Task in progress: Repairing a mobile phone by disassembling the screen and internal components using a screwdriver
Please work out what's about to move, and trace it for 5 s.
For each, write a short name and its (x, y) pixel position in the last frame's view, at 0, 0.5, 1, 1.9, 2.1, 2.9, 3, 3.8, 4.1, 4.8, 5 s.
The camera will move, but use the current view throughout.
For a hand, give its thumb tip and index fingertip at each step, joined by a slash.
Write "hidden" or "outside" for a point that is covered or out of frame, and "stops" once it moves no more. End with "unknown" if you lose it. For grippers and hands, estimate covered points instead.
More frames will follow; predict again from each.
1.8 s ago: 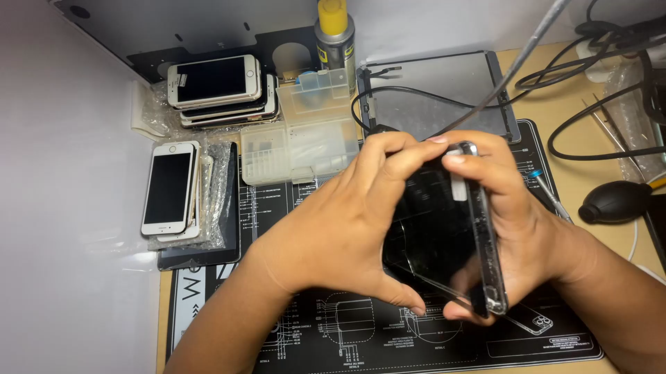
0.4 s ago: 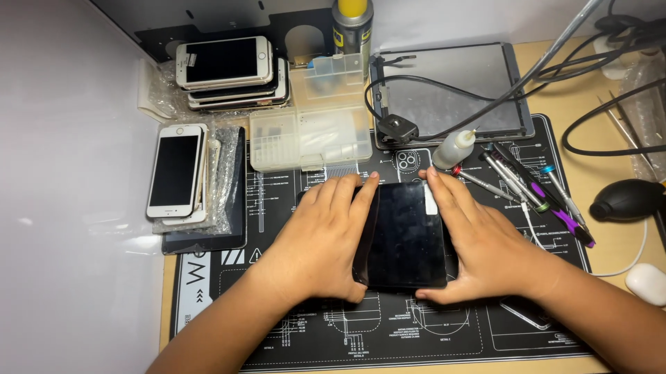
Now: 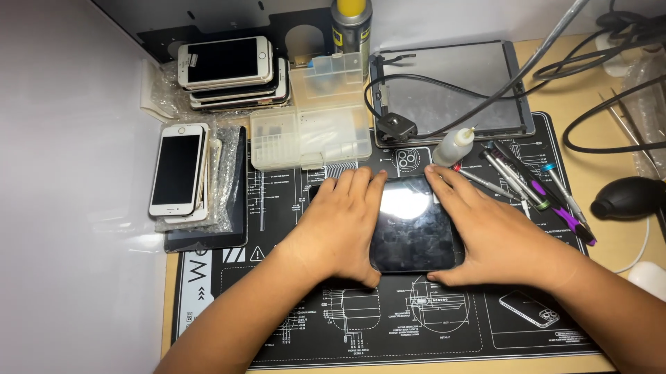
left hand: (379, 282)/(380, 172) (381, 282)/(383, 171) (372, 292)/(369, 161) (389, 279)/(376, 163) (389, 275)/(374, 168) (391, 274)/(375, 169) (391, 273)/(375, 170) (387, 275)/(377, 171) (391, 276)/(376, 172) (386, 278)/(377, 166) (385, 278)/(376, 164)
right hand: (432, 283)/(429, 168) (438, 280)/(434, 174) (444, 277)/(442, 173) (444, 270)/(436, 174) (447, 275)/(443, 167) (441, 268)/(452, 161) (441, 268)/(451, 160) (439, 269)/(447, 160) (438, 267)/(446, 162) (435, 268)/(445, 162) (431, 265)/(426, 177)

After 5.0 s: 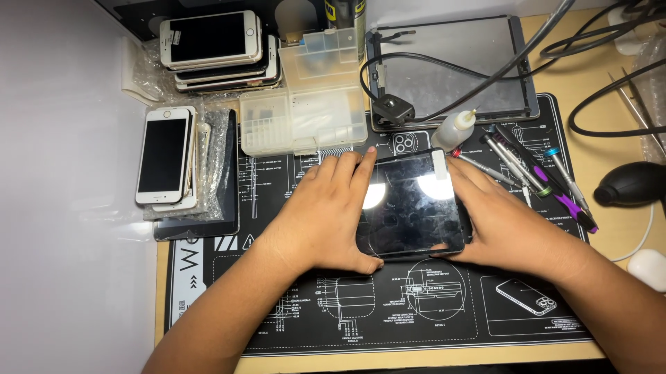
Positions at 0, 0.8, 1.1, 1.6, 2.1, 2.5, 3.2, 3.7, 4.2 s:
small tablet with black display: (389, 207) (387, 209) (386, 210) (382, 212) (383, 212) (380, 213) (380, 215) (377, 223) (370, 228)
black-framed tablet glass panel: (387, 206) (386, 208) (384, 209) (382, 211) (383, 210) (381, 211) (377, 211) (361, 212) (340, 214)
left hand: (380, 267)/(371, 150) (385, 281)/(374, 151) (378, 274)/(369, 154) (377, 277)/(367, 157) (380, 286)/(373, 150) (369, 282)/(363, 156) (360, 288)/(358, 157) (360, 224)/(346, 154) (343, 187)/(319, 128)
right hand: (428, 254)/(424, 163) (425, 274)/(427, 158) (421, 275)/(426, 154) (421, 277)/(433, 141) (422, 274)/(438, 140) (419, 277)/(438, 140) (417, 273)/(437, 135) (385, 282)/(403, 124) (362, 286)/(369, 125)

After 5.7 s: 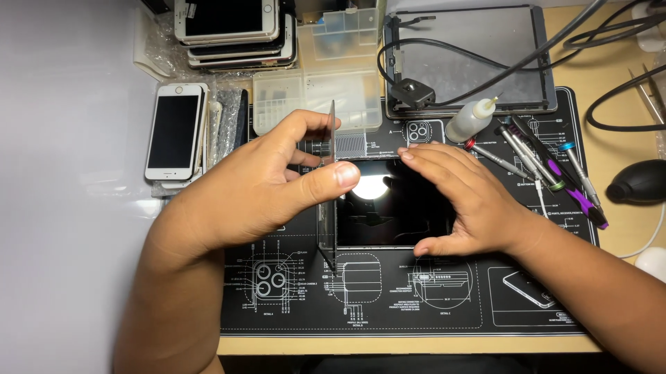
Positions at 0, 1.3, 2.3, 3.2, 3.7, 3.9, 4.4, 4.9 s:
small tablet with black display: (391, 204) (390, 210) (394, 221) (396, 218) (395, 216) (394, 215) (394, 214) (395, 209)
black-framed tablet glass panel: (328, 189) (344, 184) (347, 173) (347, 168) (355, 163) (351, 164) (349, 161) (357, 138)
left hand: (349, 174)/(339, 127) (370, 168)/(351, 113) (378, 145)/(376, 122) (325, 242)/(339, 186) (328, 239)/(338, 192) (324, 234)/(332, 200) (323, 237)/(337, 185) (318, 205)/(326, 195)
right hand: (414, 255)/(404, 158) (397, 264)/(407, 158) (384, 208)/(381, 140) (372, 194)/(362, 141) (396, 192)/(392, 157) (430, 244)/(425, 202) (407, 279)/(420, 162) (392, 270)/(422, 167)

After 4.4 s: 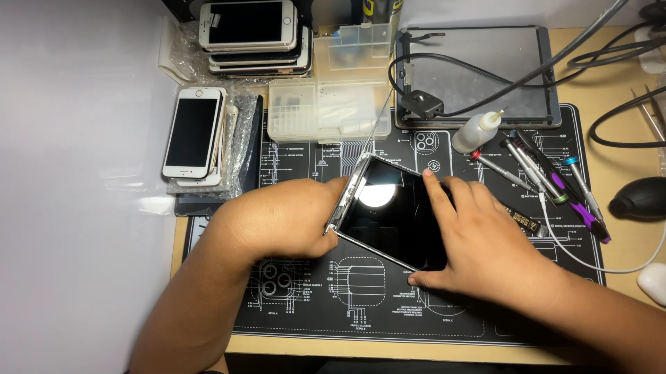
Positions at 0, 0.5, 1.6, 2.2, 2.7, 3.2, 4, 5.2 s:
small tablet with black display: (401, 219) (402, 215) (392, 218) (390, 220) (377, 219) (381, 219) stops
black-framed tablet glass panel: (359, 166) (368, 145) (371, 121) (367, 112) (357, 101) (354, 94) (358, 92) (356, 99)
red-capped precision screwdriver: (502, 171) (502, 171) (502, 171) (502, 171) (502, 171) (502, 171) (485, 168) (455, 217)
left hand: (331, 239)/(346, 189) (328, 208)/(335, 198) (324, 169)/(354, 157) (329, 163)/(350, 157) (323, 154)/(339, 151) stops
right hand: (411, 285)/(427, 170) (397, 275)/(429, 175) (415, 301)/(416, 183) (409, 301)/(411, 192) (384, 299)/(401, 191) (434, 228)/(447, 207) (509, 182)/(505, 176) (455, 220)/(499, 208)

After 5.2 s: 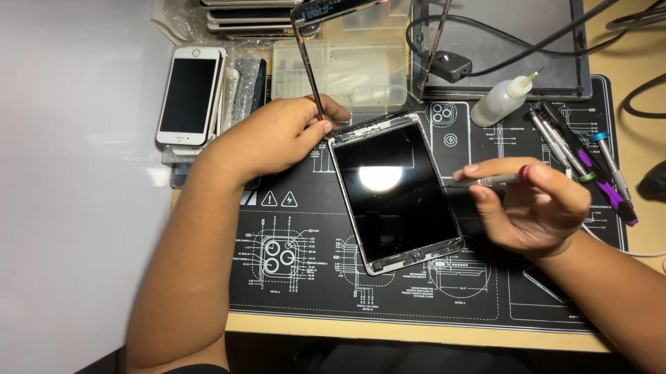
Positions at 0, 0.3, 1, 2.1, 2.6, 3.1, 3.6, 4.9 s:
red-capped precision screwdriver: (489, 181) (488, 189) (403, 275) (380, 277) (376, 281) (380, 290) (377, 286) (380, 283)
right hand: (477, 193)/(536, 174) (478, 198)/(536, 180) (406, 280)/(422, 280) (384, 284)/(371, 270) (380, 294)/(375, 276) (385, 308)/(371, 279) (380, 304)/(354, 271) (388, 299)/(367, 268)

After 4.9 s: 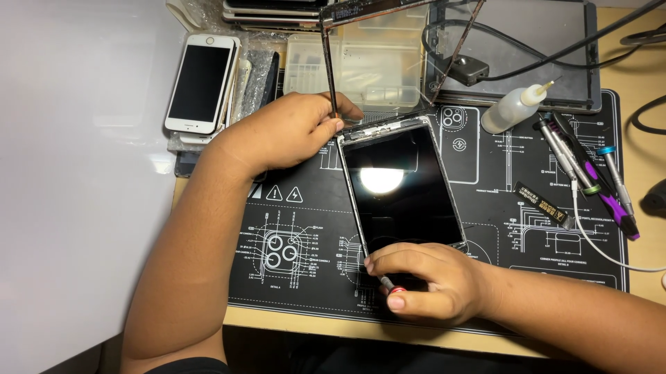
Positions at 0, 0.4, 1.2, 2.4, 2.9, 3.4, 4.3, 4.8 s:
red-capped precision screwdriver: (387, 283) (385, 282) (393, 258) (511, 132) (495, 149) (492, 151) (370, 135) (355, 121)
right hand: (392, 300)/(373, 268) (391, 298)/(376, 269) (397, 273)/(410, 251) (488, 134)/(499, 130) (472, 145)/(469, 139) (474, 148)/(474, 142) (372, 145)/(384, 121) (347, 131)/(354, 101)

